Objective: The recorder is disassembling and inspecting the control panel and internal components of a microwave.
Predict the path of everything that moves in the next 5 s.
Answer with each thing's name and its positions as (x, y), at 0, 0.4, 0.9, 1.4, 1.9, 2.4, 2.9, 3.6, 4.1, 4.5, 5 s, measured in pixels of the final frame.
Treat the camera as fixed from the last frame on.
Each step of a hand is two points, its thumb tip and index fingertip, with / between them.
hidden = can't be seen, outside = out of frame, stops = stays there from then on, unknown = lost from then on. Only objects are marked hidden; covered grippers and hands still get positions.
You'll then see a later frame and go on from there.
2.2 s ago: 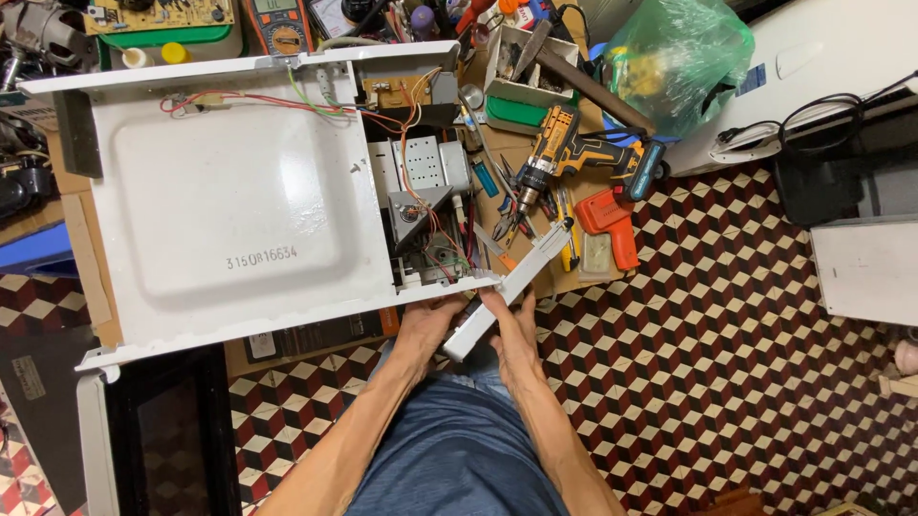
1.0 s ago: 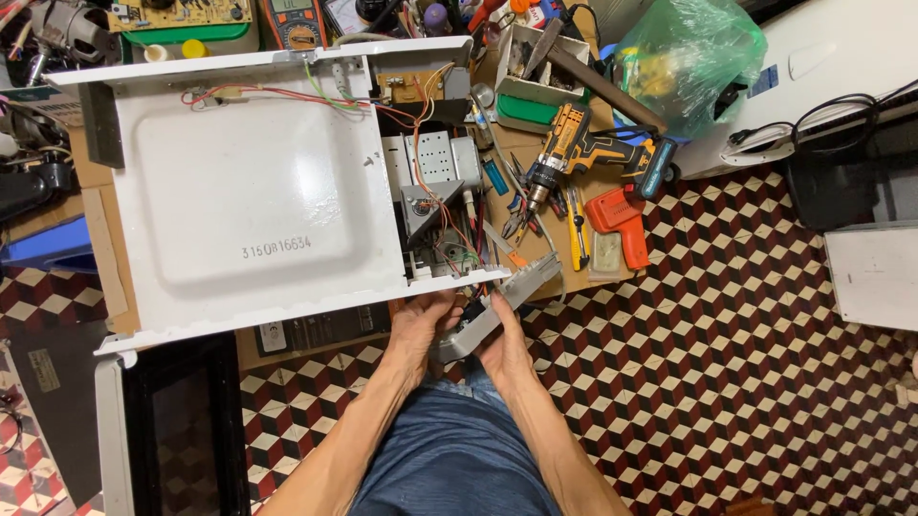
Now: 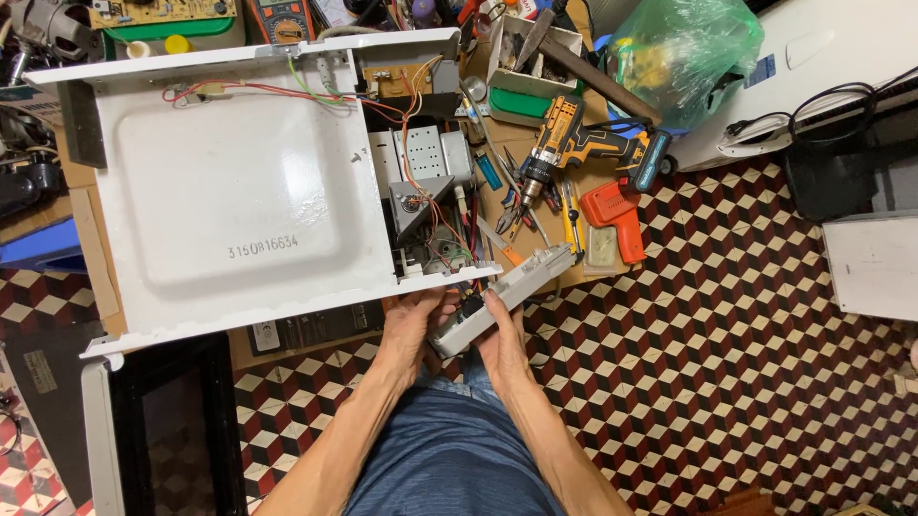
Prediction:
white microwave control panel: (501, 300) (501, 301) (505, 301) (509, 297) (511, 287) (517, 285) (516, 285) (511, 288) (511, 286) (518, 289) (479, 324)
left hand: (441, 288)/(450, 288) (439, 295)/(448, 299) (444, 287)/(463, 291) (462, 300)/(463, 290) (455, 296)/(462, 290) (445, 284)/(456, 280) (445, 281)/(452, 283) (443, 278)/(453, 277) (453, 294)/(460, 291) (462, 292)/(464, 289) (452, 307)/(446, 302)
right hand: (492, 297)/(498, 280) (491, 299)/(487, 282) (488, 301)/(484, 281) (488, 302)/(504, 278) (472, 312)/(520, 270) (467, 317)/(534, 269) (466, 317)/(535, 272) (474, 310)/(529, 272) (479, 304)/(518, 273) (497, 304)/(523, 278) (517, 345)/(513, 281)

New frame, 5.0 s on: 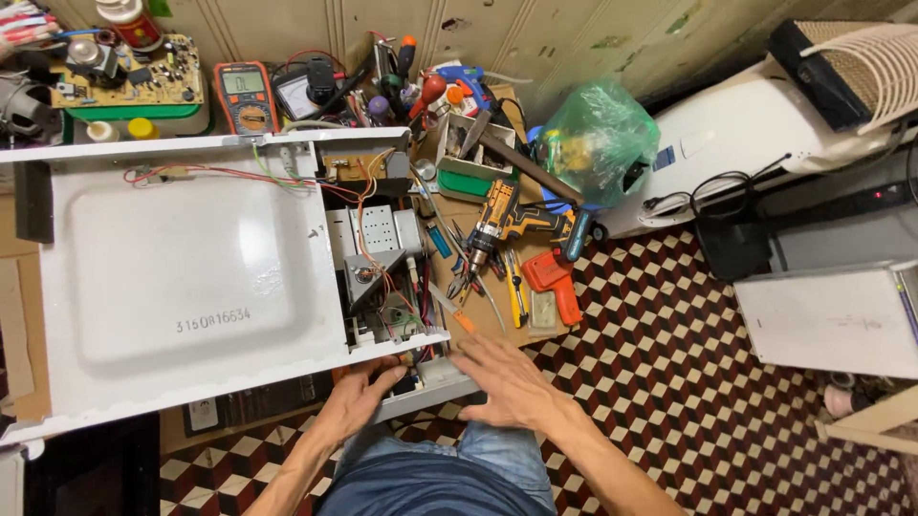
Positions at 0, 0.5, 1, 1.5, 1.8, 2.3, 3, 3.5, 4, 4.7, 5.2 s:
white microwave control panel: (427, 388) (419, 402) (439, 396) (432, 389) (431, 387) (429, 390) (453, 385) (458, 386) (464, 383) (463, 383) (455, 384)
red-handled pliers: (465, 275) (465, 275) (465, 275) (465, 275) (471, 238) (558, 107) (491, 353) (467, 344) (469, 344) (484, 342) (492, 213)
left hand: (400, 372)/(397, 367) (379, 415)/(337, 430) (402, 390)/(376, 400) (388, 387)/(371, 407) (386, 383)/(371, 402) (376, 390)/(383, 381) (406, 391)/(387, 384) (414, 394)/(393, 393) (419, 391)/(400, 387) (430, 384)/(388, 402) (408, 387)/(409, 368)
right hand: (464, 407)/(459, 343) (475, 414)/(453, 393) (467, 228)/(474, 228) (439, 221)/(453, 214) (454, 202)/(461, 196) (554, 60)/(548, 56) (513, 362)/(514, 354) (488, 344)/(484, 339) (484, 345)/(464, 337) (501, 346)/(501, 341) (492, 218)/(500, 207)

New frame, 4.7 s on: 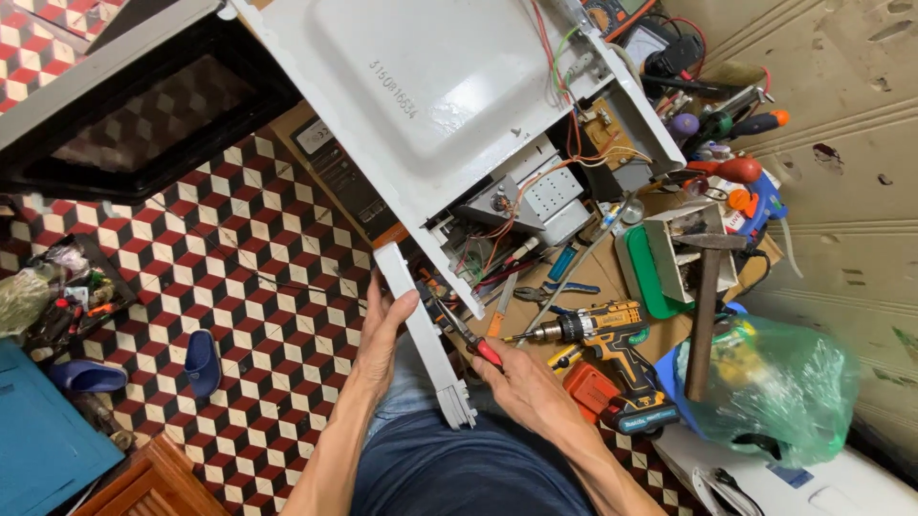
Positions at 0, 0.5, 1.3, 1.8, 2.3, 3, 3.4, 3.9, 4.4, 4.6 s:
white microwave control panel: (425, 335) (420, 327) (423, 284) (438, 321) (431, 310) (407, 292) (414, 294) (420, 293) stops
red-handled pliers: (475, 341) (612, 299) (625, 292) stops
long red-handled screwdriver: (730, 169) (730, 169) (753, 182) outside (532, 389) (526, 400) (528, 397) (525, 369) (520, 362) (513, 361)
left hand: (412, 300)/(379, 268) (401, 279)/(419, 275) (432, 229)/(431, 211) (412, 284)/(390, 261) (429, 307)/(389, 264) (446, 324)/(377, 262) (449, 328)/(381, 261) (452, 341)/(407, 274) (448, 336)/(413, 276) (444, 335)/(411, 276)
right hand: (478, 362)/(483, 359) (606, 301)/(622, 306) (774, 183)/(808, 162) outside (528, 415)/(542, 376) (522, 413)/(525, 375) (524, 409)/(524, 369) (536, 389)/(526, 348) (528, 365)/(524, 345) (521, 361)/(521, 347)

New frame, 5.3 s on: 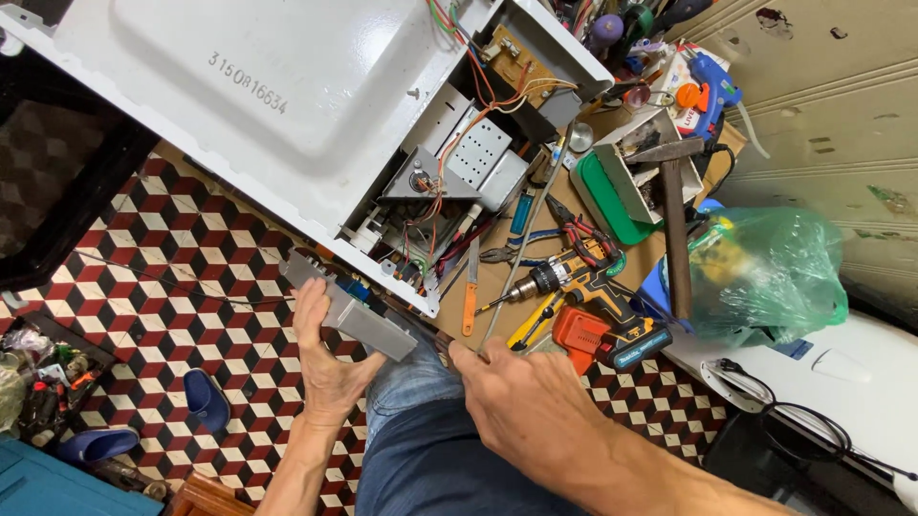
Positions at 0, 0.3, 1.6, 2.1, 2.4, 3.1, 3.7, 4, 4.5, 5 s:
white microwave control panel: (351, 307) (349, 304) (356, 313) (365, 315) (343, 314) (392, 329) (394, 331) (392, 332) (394, 328) (388, 321)
long red-handled screwdriver: (462, 358) (452, 354) (452, 365) (467, 377) (489, 394) (486, 376) (490, 372) (485, 376) (459, 385) (488, 365)
left hand: (399, 340)/(327, 299) (395, 338)/(331, 295) (394, 336)/(313, 300) (412, 340)/(314, 304) (398, 338)/(299, 300) (364, 325)/(336, 293) (364, 318)/(341, 286) (362, 314)/(340, 282) (358, 316)/(333, 293) (380, 327)/(324, 288)
right hand: (471, 391)/(454, 345) (461, 374)/(456, 352) (468, 407)/(455, 352) (466, 384)/(461, 366) (490, 402)/(484, 366) (489, 390)/(479, 352) (492, 381)/(484, 349) (484, 385)/(474, 347) (463, 404)/(457, 364) (488, 374)/(475, 346)

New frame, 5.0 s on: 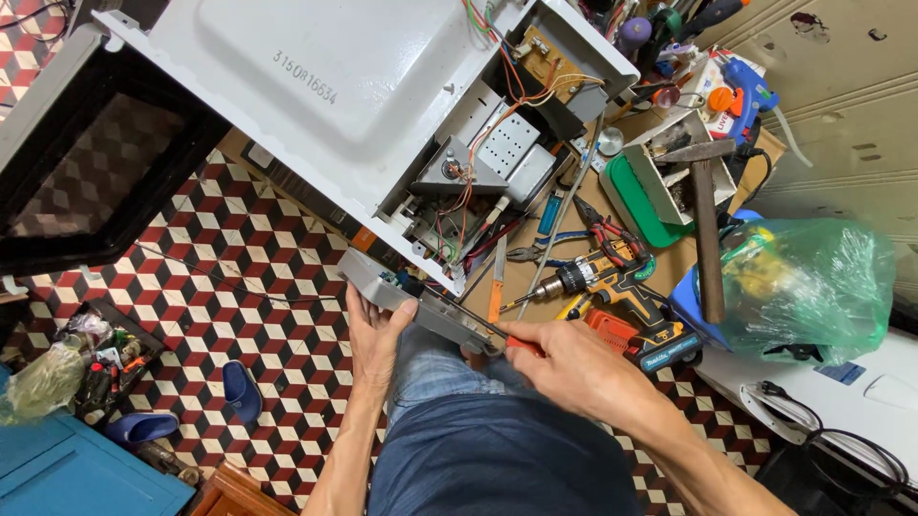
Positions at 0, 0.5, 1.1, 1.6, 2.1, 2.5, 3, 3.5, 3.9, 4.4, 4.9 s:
long red-handled screwdriver: (512, 343) (503, 337) (498, 354) (494, 350) (493, 348) (486, 350) (490, 356) (520, 366) (513, 347) (508, 356) (496, 373)
right hand: (511, 350)/(499, 325) (504, 346)/(491, 325) (501, 363)/(490, 332) (498, 362)/(490, 330) (497, 358)/(491, 331) (490, 366)/(485, 340) (491, 364)/(487, 340) (514, 356)/(500, 341) (510, 355)/(504, 338) (503, 359)/(489, 345) (499, 353)/(480, 352)

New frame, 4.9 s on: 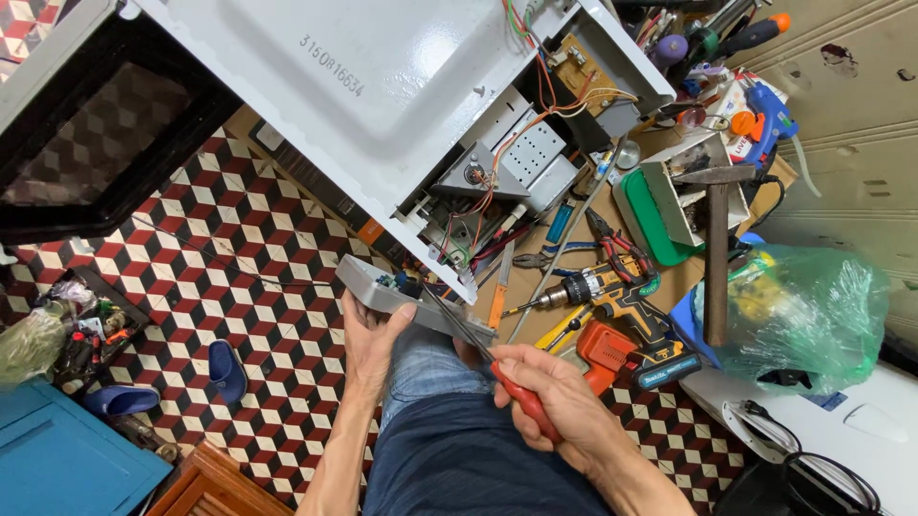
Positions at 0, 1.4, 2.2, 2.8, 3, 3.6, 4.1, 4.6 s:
white microwave control panel: (409, 300) (388, 289) (420, 318) (393, 315) (383, 312) (380, 314) (380, 308) (346, 303)
long red-handled screwdriver: (506, 378) (500, 353) (589, 293) (591, 273) stops
left hand: (409, 310)/(365, 276) (424, 314)/(345, 263) (397, 303)/(370, 271) (365, 266)/(362, 244) (359, 261)/(360, 242) (362, 262)/(362, 242) (380, 276)/(359, 238) (331, 298)/(324, 248)
right hand: (510, 358)/(490, 355) (501, 367)/(494, 340) (571, 314)/(573, 295) (415, 275)/(411, 271) (406, 268)/(404, 264) (403, 264)/(404, 262) (407, 263)/(409, 255) (424, 265)/(412, 262)

